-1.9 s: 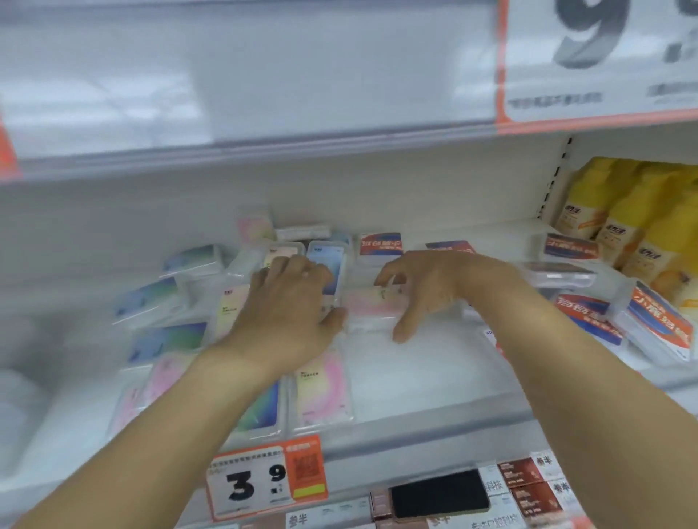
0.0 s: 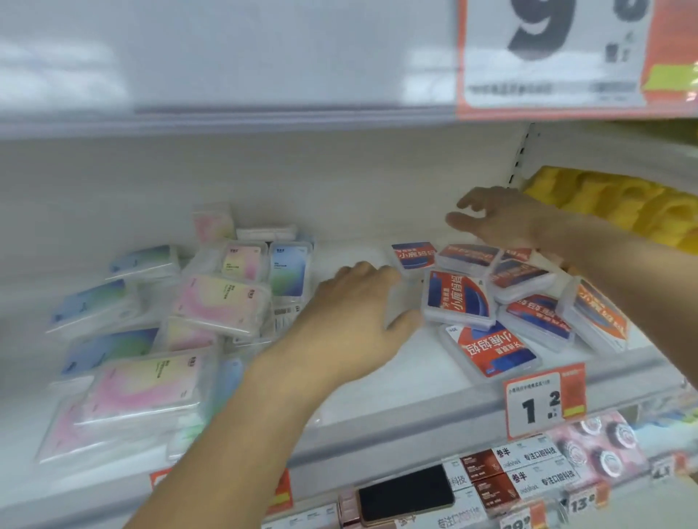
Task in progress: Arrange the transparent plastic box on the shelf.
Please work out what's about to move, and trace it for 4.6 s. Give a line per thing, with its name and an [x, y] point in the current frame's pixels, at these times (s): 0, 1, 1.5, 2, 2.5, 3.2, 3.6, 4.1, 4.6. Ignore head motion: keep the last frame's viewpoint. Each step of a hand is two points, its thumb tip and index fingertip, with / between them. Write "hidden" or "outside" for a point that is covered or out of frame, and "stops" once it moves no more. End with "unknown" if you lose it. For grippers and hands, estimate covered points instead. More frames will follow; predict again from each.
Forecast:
red and blue labeled floss box: hidden [251, 232] [185, 227] [93, 219] [305, 223] [526, 273] stops
clear box with pink label: [221, 304] [221, 304] [221, 304] [221, 304] [221, 304] [221, 304] [152, 325] [51, 356] [63, 346]
clear box with pink label: [242, 262] [242, 262] [242, 262] [242, 262] [242, 262] [242, 262] [242, 262] [201, 326] [277, 218]
left hand: [417, 304]/[401, 265] [230, 282]/[235, 276] [164, 230]/[126, 204] [63, 210]/[32, 206] [239, 231]/[220, 193] [392, 297]/[377, 276] [222, 371]/[207, 298] [87, 367]/[52, 311] [87, 341]/[68, 302]
right hand: [439, 218]/[452, 207] [253, 224]/[280, 197] [192, 221]/[184, 184] [273, 256]/[290, 246] [293, 216]/[332, 187] [521, 282]/[528, 277] [272, 341]/[273, 292] [123, 323]/[171, 260] [217, 197]/[237, 179]

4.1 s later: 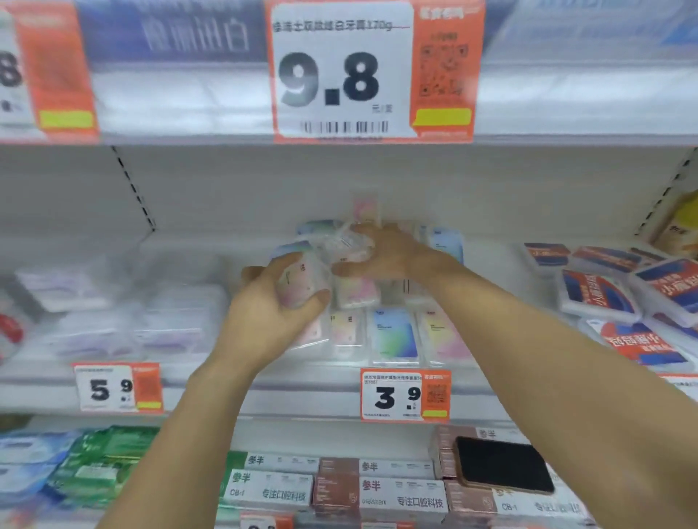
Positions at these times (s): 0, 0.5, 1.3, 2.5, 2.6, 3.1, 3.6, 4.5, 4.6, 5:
clear box with pink label: [443, 336] [443, 336] [443, 336] [522, 295] [496, 282] [438, 313] [418, 306] hidden hidden hidden
clear box with pink label: [301, 279] [303, 276] [323, 290] hidden hidden [334, 294] stops
clear box with pink label: [311, 333] [311, 333] [311, 333] [341, 293] [341, 294] [384, 320] [384, 320] hidden hidden hidden
clear box with pink label: [356, 286] [438, 206] [396, 273] [396, 273] [396, 273] [396, 273] [396, 273] hidden hidden hidden
clear box with purple label: hidden [71, 282] [71, 282] [71, 282] [71, 282] [71, 282] [71, 282] [71, 282] [76, 273] [215, 235]
left hand: [325, 290]/[302, 251] [325, 273]/[304, 247] [323, 250]/[317, 244] [359, 295]/[322, 296] [359, 294]/[321, 295] [301, 268]/[297, 265] [84, 291]/[39, 241] [97, 311]/[33, 233] [98, 312]/[22, 233] [99, 270]/[99, 256]
right hand: [332, 268]/[351, 230] [417, 184]/[428, 172] [442, 239]/[439, 237] [508, 296]/[527, 266] [494, 277]/[513, 268] [414, 311]/[424, 279] [145, 342]/[152, 277] [44, 279]/[78, 209] [54, 286]/[81, 236] [210, 237]/[216, 204]

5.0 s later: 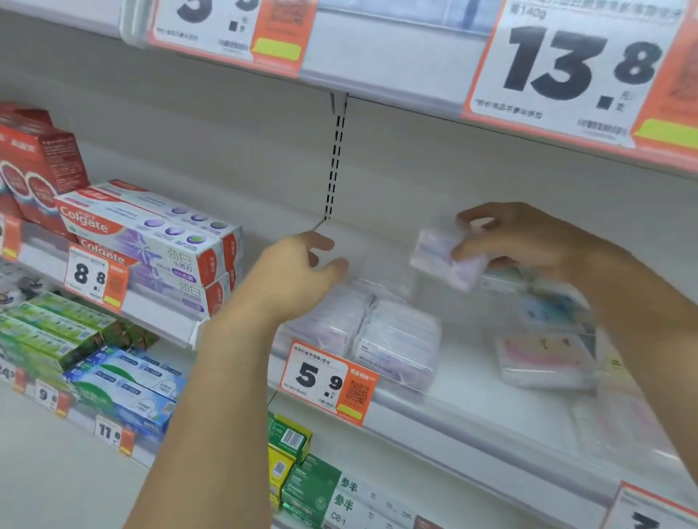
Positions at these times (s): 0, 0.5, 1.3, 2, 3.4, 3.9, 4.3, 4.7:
clear box with purple label: [448, 257] [418, 291] [418, 291] [418, 291] [411, 292] [413, 294] hidden hidden
clear box with purple label: [380, 281] [366, 279] [361, 223] [349, 264] [355, 272] [357, 273] hidden hidden
left hand: [347, 259]/[335, 241] [352, 246]/[353, 254] [362, 223]/[362, 205] [320, 239]/[309, 270] [337, 260]/[322, 268] [336, 262]/[318, 276] [469, 232]/[455, 234] [661, 402]/[603, 330]
right hand: [451, 259]/[450, 224] [391, 265]/[398, 232] [363, 249]/[364, 203] [351, 241]/[365, 248] [408, 328]/[414, 279] [410, 327]/[419, 279] [512, 286]/[539, 243] outside

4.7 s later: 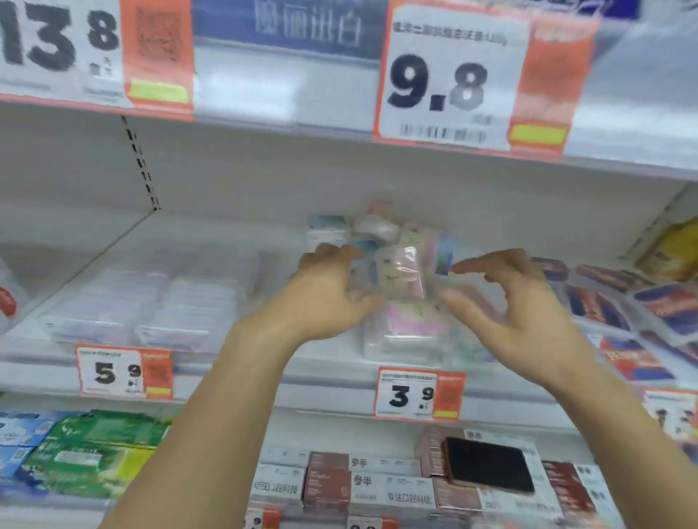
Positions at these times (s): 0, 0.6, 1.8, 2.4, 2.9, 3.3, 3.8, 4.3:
clear box with pink label: hidden [502, 274] [573, 288] [576, 313] [540, 306] [532, 318] stops
clear box with blue-green label: hidden [467, 333] [467, 333] [478, 337] [371, 321] [353, 329] [358, 333] [369, 334]
clear box with blue-green label: [442, 254] [442, 254] [442, 254] [442, 254] [442, 254] [442, 254] [501, 245] [440, 326]
clear box with pink label: [412, 320] [425, 293] [424, 277] [409, 270] stops
clear box with pink label: [406, 347] [413, 336] hidden [405, 295] stops
left hand: [389, 298]/[364, 252] [416, 298]/[387, 265] [484, 311]/[468, 290] [510, 353]/[475, 287] [376, 318]/[401, 277] [385, 309]/[373, 288] [391, 312]/[381, 297] [376, 291]/[386, 303]
right hand: [442, 293]/[449, 279] [431, 345]/[438, 280] [508, 307]/[540, 261] [538, 321]/[558, 299] [485, 289]/[489, 268] [412, 277]/[431, 242] [510, 256]/[507, 228] [439, 314]/[453, 288]

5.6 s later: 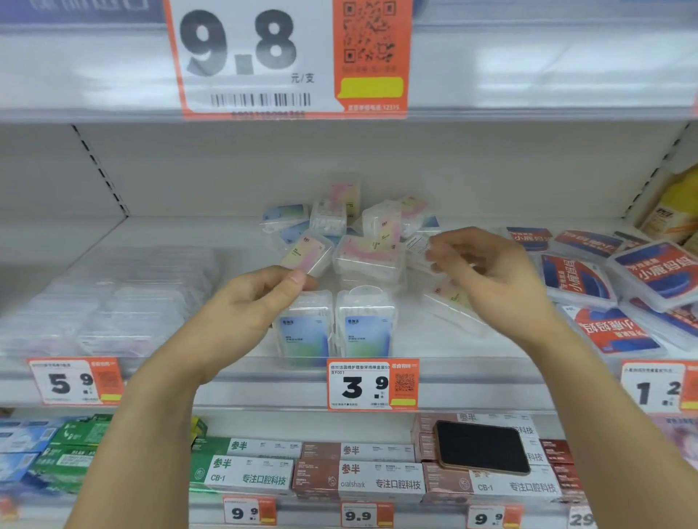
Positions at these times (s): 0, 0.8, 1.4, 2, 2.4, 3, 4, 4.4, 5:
clear box with pink label: [456, 304] [494, 291] [511, 284] [523, 300] [502, 331] [496, 331] [489, 327] stops
clear box with pink label: [308, 254] [308, 254] [308, 254] hidden hidden hidden [305, 265] [280, 234] [406, 218]
clear box with pink label: [370, 255] [385, 251] [428, 275] [431, 317] [431, 329] stops
clear box with pink label: [369, 279] hidden hidden hidden hidden hidden [372, 270] [368, 265] [511, 227]
left hand: [305, 273]/[321, 286] [383, 283]/[401, 233] [475, 268]/[422, 251] [476, 277]/[437, 295] [478, 295]/[444, 314] [482, 302]/[449, 316] [313, 264]/[294, 240] [289, 229]/[257, 209] [419, 198]/[398, 179]
right hand: [434, 247]/[428, 246] [475, 277]/[491, 225] [493, 291]/[512, 248] [519, 305]/[526, 258] [489, 295]/[460, 282] [486, 291]/[478, 302] [368, 260]/[394, 256] [360, 266]/[382, 254] [527, 212]/[535, 175]

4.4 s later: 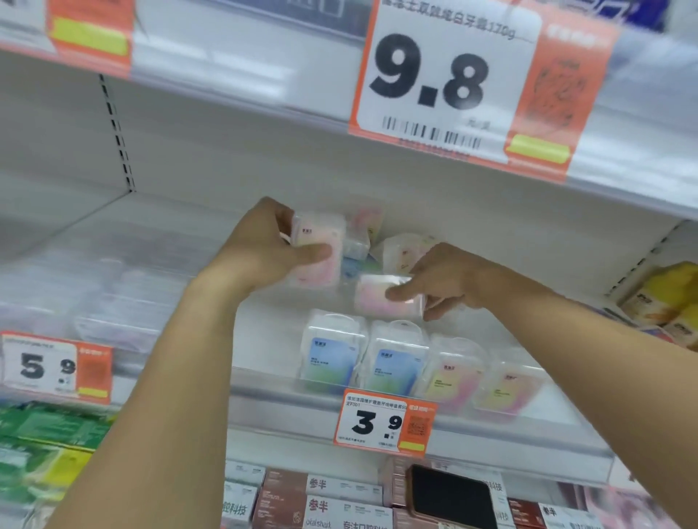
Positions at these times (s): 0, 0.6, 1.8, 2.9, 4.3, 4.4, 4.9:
clear box with pink label: [317, 250] [462, 263] [453, 325] [457, 332] [450, 326] stops
clear box with pink label: [388, 297] [544, 290] [497, 332] [503, 341] stops
clear box with pink label: [404, 253] [404, 253] [404, 253] [404, 253] [386, 259] [389, 269] [430, 299]
clear box with pink label: [432, 253] [432, 253] [432, 253] [432, 253] [438, 242] [464, 264] [498, 308]
left hand: [328, 246]/[296, 219] [476, 247]/[453, 223] [465, 300]/[449, 313] [471, 307]/[458, 319] [393, 245]/[394, 228] [397, 252]/[401, 239] [445, 297]/[448, 289]
right hand: [385, 297]/[405, 288] [562, 280]/[575, 247] [522, 333]/[509, 316] [519, 341]/[494, 332] [447, 237]/[456, 210] [476, 256]/[475, 228] [510, 296]/[513, 279]

